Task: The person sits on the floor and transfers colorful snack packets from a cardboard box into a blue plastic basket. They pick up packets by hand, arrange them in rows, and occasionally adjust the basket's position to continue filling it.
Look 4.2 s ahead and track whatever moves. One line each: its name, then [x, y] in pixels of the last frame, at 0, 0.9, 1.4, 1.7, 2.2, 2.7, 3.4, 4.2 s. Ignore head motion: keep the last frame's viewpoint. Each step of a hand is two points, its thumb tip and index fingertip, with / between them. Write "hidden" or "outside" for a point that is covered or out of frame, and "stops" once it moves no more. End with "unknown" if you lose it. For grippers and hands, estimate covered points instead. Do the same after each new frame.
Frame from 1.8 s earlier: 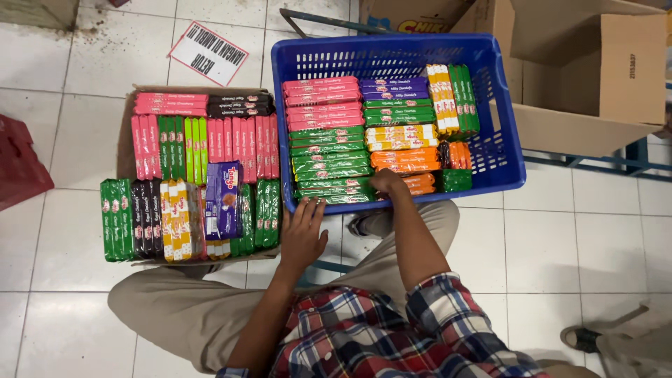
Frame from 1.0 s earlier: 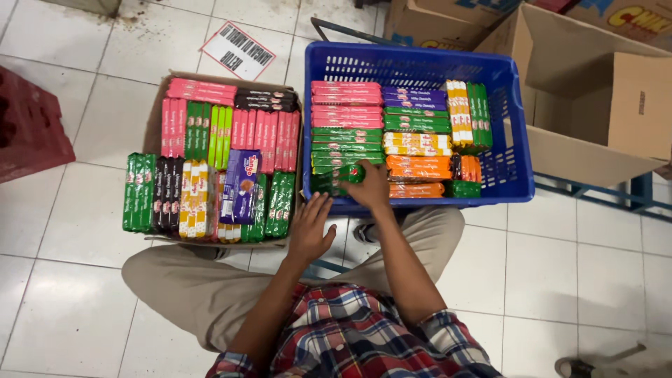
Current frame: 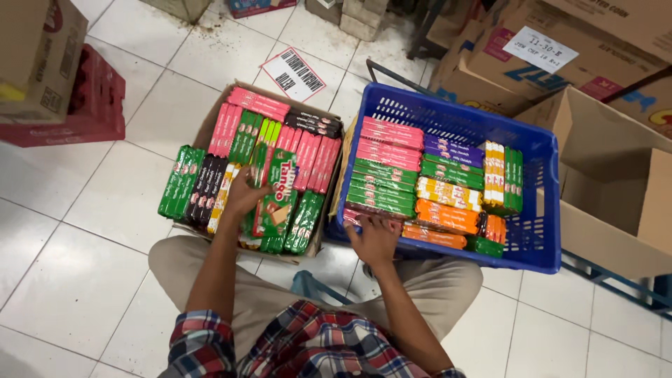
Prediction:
green Tango wafer bundle: [274, 194] [258, 187] stops
green Tango wafer bundle: [380, 200] [380, 200] [378, 195] [377, 198] [387, 194] [369, 180] [305, 187] [302, 207]
left hand: [275, 193]/[259, 170] [308, 184]/[302, 168] [366, 215]/[363, 196] [367, 215]/[364, 202] [365, 213]/[364, 200] [374, 189]/[319, 166] [318, 199]/[302, 161] [363, 204]/[363, 192]
right hand: [348, 225]/[358, 219] [344, 225]/[357, 226] [391, 217]/[388, 190] [389, 204]/[384, 193] [396, 215]/[397, 179] [374, 219]/[401, 180] [364, 220]/[370, 220] [368, 221]/[372, 225]

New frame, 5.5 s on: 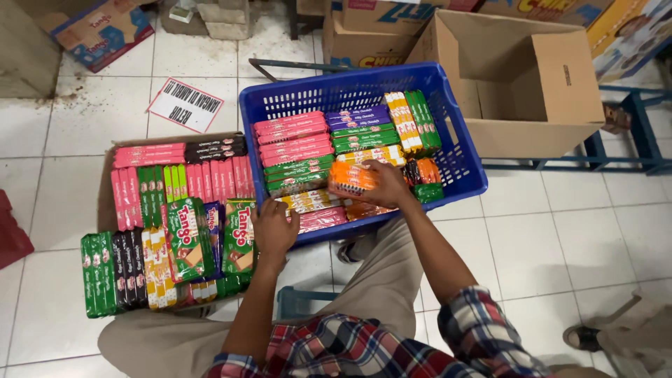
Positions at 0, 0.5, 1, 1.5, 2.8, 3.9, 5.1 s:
orange Tango wafer bundle: [360, 181] [268, 198] [222, 221] [231, 233] stops
green Tango wafer bundle: [298, 175] [298, 175] [298, 175] [298, 175] [293, 174] [123, 291] [135, 261]
left hand: [293, 212]/[288, 208] [294, 215]/[232, 180] [242, 237]/[204, 212] [262, 218]/[253, 203] [289, 214]/[279, 207] [147, 278]/[82, 271] [300, 221]/[294, 213]
right hand: [362, 198]/[361, 165] [290, 194]/[288, 173] [279, 233]/[284, 224] [279, 230]/[285, 224] [313, 186]/[295, 159] [230, 275]/[221, 231] [338, 208]/[337, 196]

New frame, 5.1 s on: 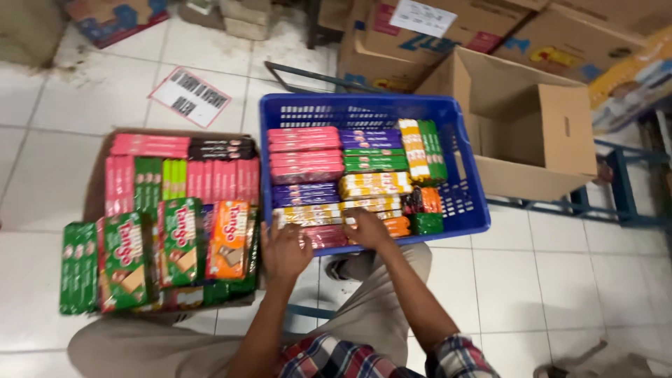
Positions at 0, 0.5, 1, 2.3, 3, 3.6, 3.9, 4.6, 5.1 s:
yellow and white Tango wafer bundle: [375, 185] [370, 186] [362, 188] [184, 235] [179, 249] stops
pink Tango wafer bundle: [307, 165] [307, 165] [307, 165] [307, 165] [307, 165] [301, 161] [306, 168] [293, 191] [152, 220]
left hand: [305, 237]/[300, 228] [305, 232]/[297, 226] [304, 232]/[296, 224] [207, 252]/[174, 214] [296, 233]/[290, 218] [296, 228]/[289, 220] [300, 228]/[291, 220] [268, 222]/[253, 201] [181, 226]/[114, 205]
right hand: [343, 227]/[342, 214] [375, 200]/[368, 172] [363, 196]/[370, 165] [266, 261]/[268, 224] [311, 230]/[306, 215] [303, 175]/[292, 149] [304, 172]/[297, 156] [294, 197]/[307, 156] [228, 243]/[228, 212]

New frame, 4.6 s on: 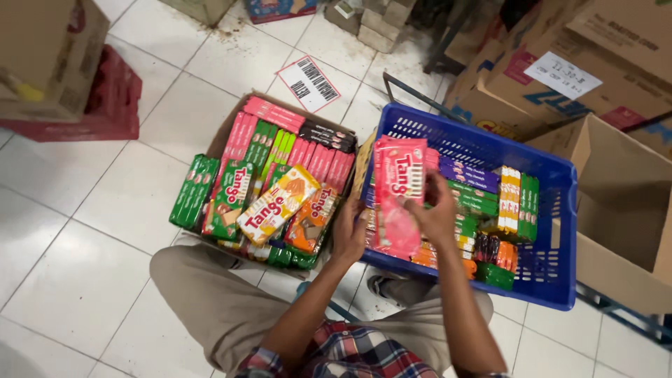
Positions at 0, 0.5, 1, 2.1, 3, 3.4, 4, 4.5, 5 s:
green Tango wafer bundle: [270, 200] [270, 200] [270, 200] [270, 200] [270, 200] [270, 200] [275, 196] [284, 169] [306, 127]
yellow and white Tango wafer bundle: [278, 205] [278, 205] [278, 205] [282, 193] [347, 154] stops
pink Tango wafer bundle: [400, 196] [284, 175] [314, 113] [296, 143] stops
left hand: [365, 215]/[357, 193] [302, 190]/[258, 153] [319, 133]/[306, 91] [291, 218]/[278, 176] [355, 157]/[339, 136] [348, 170]/[337, 158] [283, 231]/[268, 204] [292, 196]/[269, 162] [309, 155]/[296, 125]
right hand: [399, 202]/[423, 171] [322, 219]/[333, 193] [315, 226]/[331, 208] [323, 223]/[335, 202] [326, 219]/[336, 201] [323, 221]/[335, 205] [323, 227]/[330, 214] [322, 234]/[330, 220] [322, 237]/[331, 224]

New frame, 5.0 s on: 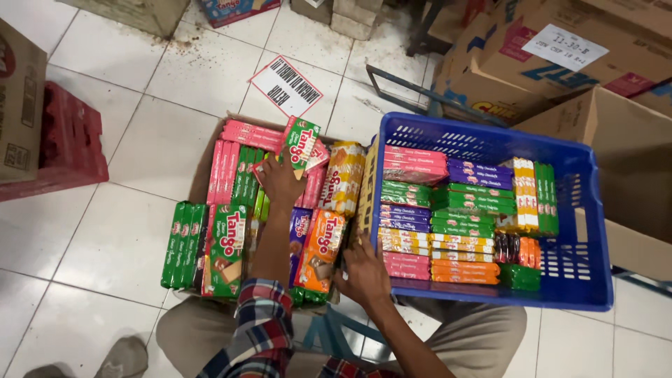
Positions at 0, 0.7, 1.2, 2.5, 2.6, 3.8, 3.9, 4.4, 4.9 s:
orange Tango wafer bundle: [320, 250] [320, 250] [320, 250] [320, 250] [320, 250] [324, 187] [325, 171] [319, 165] [319, 165]
green Tango wafer bundle: [225, 250] [226, 245] [270, 244] [226, 159] [224, 159] [216, 163] stops
left hand: [305, 178]/[286, 148] [249, 251]/[206, 221] [267, 250]/[250, 226] [232, 237]/[223, 227] [235, 236]/[226, 227] [276, 245]/[273, 238] [276, 244]/[272, 236] [284, 240]/[282, 228] [234, 248]/[232, 242]
right hand: [337, 274]/[344, 257] [336, 268]/[345, 251] [306, 279]/[313, 244] [210, 176]/[215, 155] [207, 180]/[212, 157] [322, 196]/[343, 181] [321, 180]/[340, 166] [307, 211]/[326, 192] [259, 248]/[285, 216]

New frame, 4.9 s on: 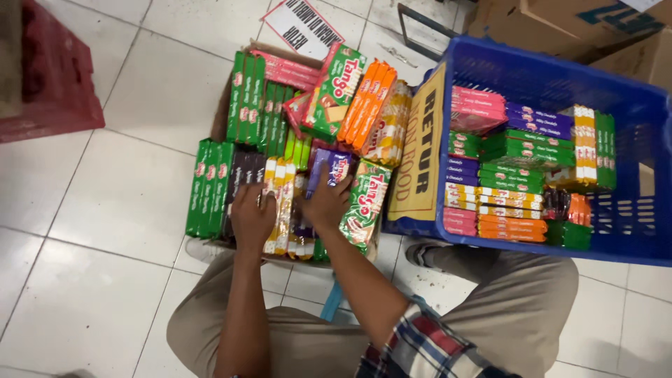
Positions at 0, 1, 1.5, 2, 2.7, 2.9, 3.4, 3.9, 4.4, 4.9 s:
green Tango wafer bundle: [364, 205] [364, 205] [373, 208] [382, 237] [339, 218] [337, 220] [337, 217] [336, 210] [336, 210] [334, 223]
purple Tango wafer bundle: [326, 189] [304, 217] stops
left hand: [271, 196]/[269, 188] [297, 197]/[292, 187] [380, 223]/[362, 183] [369, 249]/[361, 212] [295, 207]/[295, 194] [298, 202]/[297, 188] [299, 208]/[292, 184] [279, 198]/[256, 176] [266, 189]/[229, 171] [301, 199]/[287, 176]
right hand: [296, 198]/[326, 164] [314, 232]/[325, 192] [387, 270]/[382, 252] [367, 231]/[392, 199] [315, 228]/[331, 201] [312, 235]/[331, 208] [314, 237]/[334, 206] [296, 232]/[304, 200] [294, 236]/[304, 203] [318, 216]/[329, 191]

